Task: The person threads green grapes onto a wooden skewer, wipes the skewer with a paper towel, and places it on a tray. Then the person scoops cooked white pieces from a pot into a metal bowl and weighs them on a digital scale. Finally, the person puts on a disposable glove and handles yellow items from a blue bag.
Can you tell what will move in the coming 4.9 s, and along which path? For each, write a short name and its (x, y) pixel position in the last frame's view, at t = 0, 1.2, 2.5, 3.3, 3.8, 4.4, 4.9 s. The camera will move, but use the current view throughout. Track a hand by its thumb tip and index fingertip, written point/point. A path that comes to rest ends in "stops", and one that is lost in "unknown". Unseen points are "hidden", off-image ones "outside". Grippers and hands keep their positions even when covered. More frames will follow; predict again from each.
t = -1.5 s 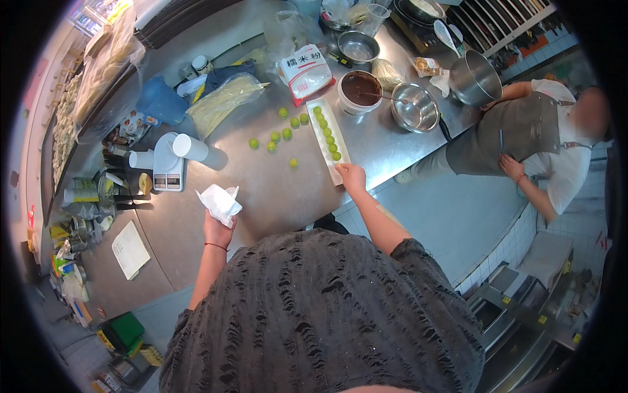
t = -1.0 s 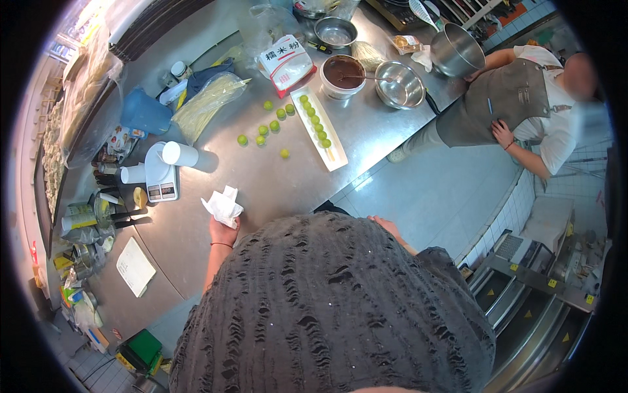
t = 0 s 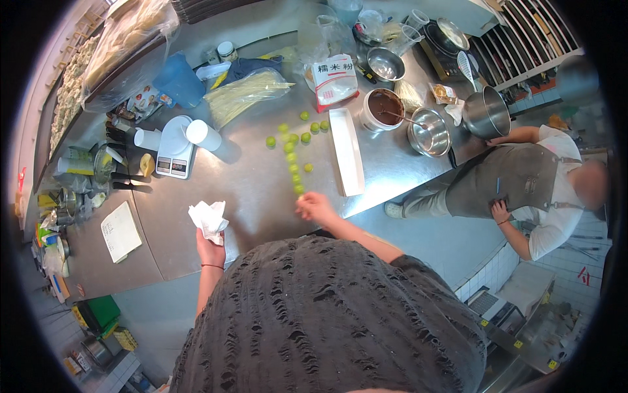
wooden skewer of green grapes: (293, 168) (254, 173) stops
crumpled white paper towel: (209, 219) (338, 115) (213, 203) (218, 198) stops
left hand: (198, 225)/(206, 215) (344, 196)/(337, 191) (210, 199)/(213, 198) (365, 152)/(363, 148) (423, 171)/(416, 171) (479, 153)/(473, 148) (487, 121)/(473, 107)
right hand: (298, 202)/(299, 205) (337, 138)/(333, 125) (354, 219)/(352, 215) (430, 222)/(429, 220) (488, 176)/(490, 172) (529, 133)/(531, 133) (502, 130)/(499, 133)

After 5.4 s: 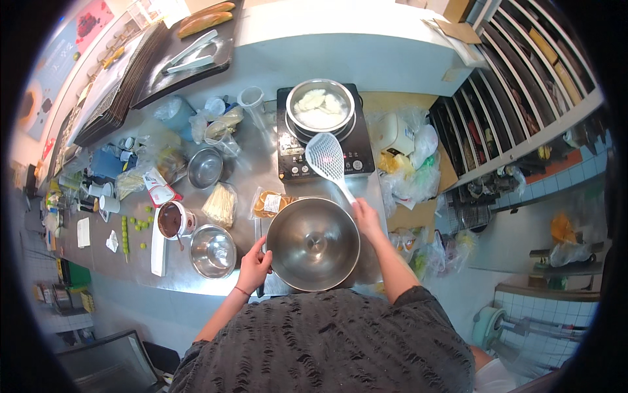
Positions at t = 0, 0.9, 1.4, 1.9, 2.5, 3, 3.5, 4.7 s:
white plastic slotted spoon: (329, 162) (390, 156) (353, 152) (367, 139) (333, 93) (339, 103) (329, 113) (346, 117)
left hand: (271, 253)/(267, 237) (149, 278)/(152, 274) (152, 262)/(155, 256) (179, 274)/(180, 265) (280, 269)/(268, 255) (280, 271)/(272, 257) (280, 271)/(271, 258) (353, 186)/(357, 164)
right hand: (352, 205)/(355, 202) (411, 214)/(405, 212) (386, 226)/(386, 226) (405, 197)/(410, 190) (373, 116)/(371, 110) (367, 122)/(368, 123) (355, 134)/(350, 136) (370, 143)/(363, 145)

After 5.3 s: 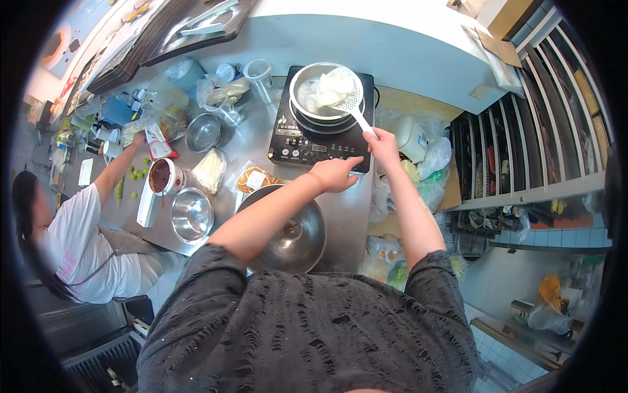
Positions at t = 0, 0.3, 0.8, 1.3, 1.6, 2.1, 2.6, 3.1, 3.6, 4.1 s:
large deep steel mixing bowl: (282, 230) (282, 230) (284, 231) (289, 228) (294, 221) (294, 209) stops
white plastic slotted spoon: (346, 95) (337, 94) (342, 81) (335, 100) (333, 98) (336, 93) (341, 94) (344, 71) (337, 92) (334, 94)
left hand: (350, 181)/(359, 160) (275, 207)/(282, 192) (244, 246)/(239, 232) (246, 247)/(245, 235) (252, 241)/(251, 229) (253, 230)/(252, 220) stops
right hand: (365, 132)/(364, 134) (364, 130)/(368, 127) (381, 114)/(380, 111) (363, 125)/(362, 126) (357, 132)/(355, 134) (359, 140)/(355, 140) (359, 138)/(356, 139) (363, 131)/(359, 132) (356, 135)/(354, 137) (354, 137)/(352, 139)

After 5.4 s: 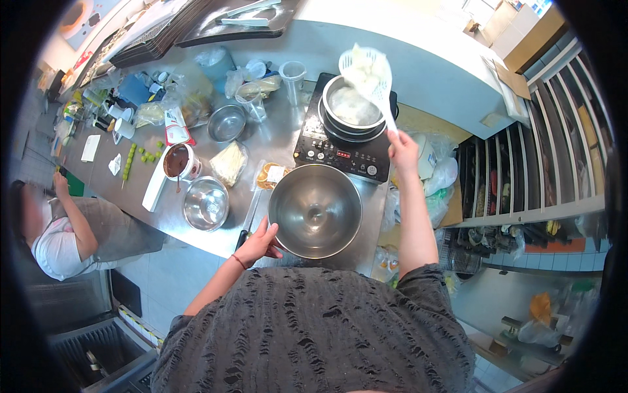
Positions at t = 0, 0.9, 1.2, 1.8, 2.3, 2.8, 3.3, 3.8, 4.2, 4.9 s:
white plastic slotted spoon: (369, 79) (338, 191) (382, 133) (373, 97) (358, 106) (361, 107) (368, 105) (362, 105) (368, 89) (376, 79)
right hand: (390, 130)/(386, 131) (380, 242)/(383, 236) (404, 193)/(401, 194) (396, 130)/(399, 131) (376, 136)/(375, 140) (380, 147)/(376, 149) (384, 145)/(381, 148) (375, 147)/(372, 149) (385, 133)/(382, 135) (391, 138)/(388, 139)

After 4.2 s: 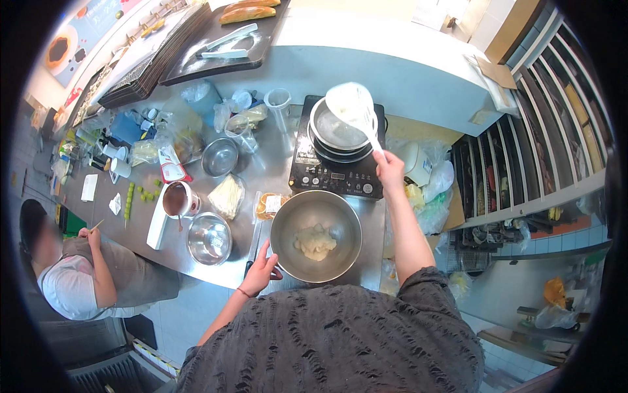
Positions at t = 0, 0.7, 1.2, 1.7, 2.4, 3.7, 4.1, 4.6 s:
white plastic slotted spoon: (353, 109) (360, 99) (360, 105) (356, 120) (354, 132) (356, 112) (347, 126) (353, 118)
right hand: (375, 151)/(373, 153) (382, 156)/(379, 157) (378, 161)/(375, 163) (376, 167)/(374, 169) (381, 183)/(379, 183) (387, 135)/(393, 133) (377, 145)/(379, 148) (384, 148)/(385, 148)

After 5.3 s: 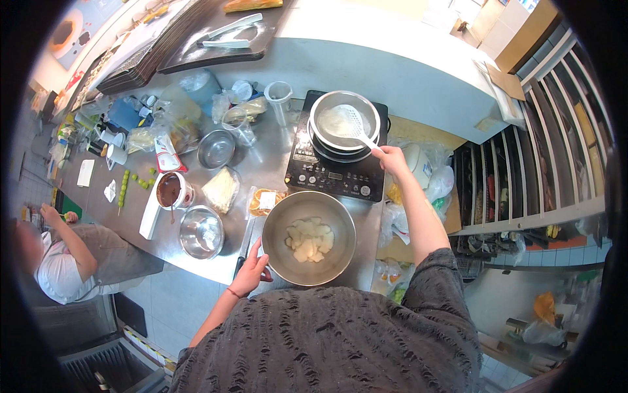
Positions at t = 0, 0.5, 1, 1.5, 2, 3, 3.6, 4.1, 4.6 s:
large deep steel mixing bowl: (308, 238) (308, 237) (309, 237) (309, 237) (310, 237) (311, 238) (312, 236) (290, 258) (176, 323)
white plastic slotted spoon: (347, 124) (364, 92) (359, 119) (351, 124) (353, 122) (352, 139) (374, 151) (346, 124) (294, 168)
left hand: (267, 257)/(262, 238) (268, 257)/(262, 238) (267, 256)/(262, 237) (268, 256)/(262, 237) (270, 257)/(264, 238) (271, 255)/(264, 236) (285, 264)/(283, 253) (264, 299)/(272, 291) (187, 358)/(194, 351)
right hand: (372, 152)/(373, 154) (398, 142)/(393, 144) (381, 166)/(379, 169) (375, 165)/(373, 167) (378, 166)/(376, 167) (386, 198)/(385, 197) (395, 216)/(392, 216) (362, 154)/(362, 156) (312, 195)/(324, 183)

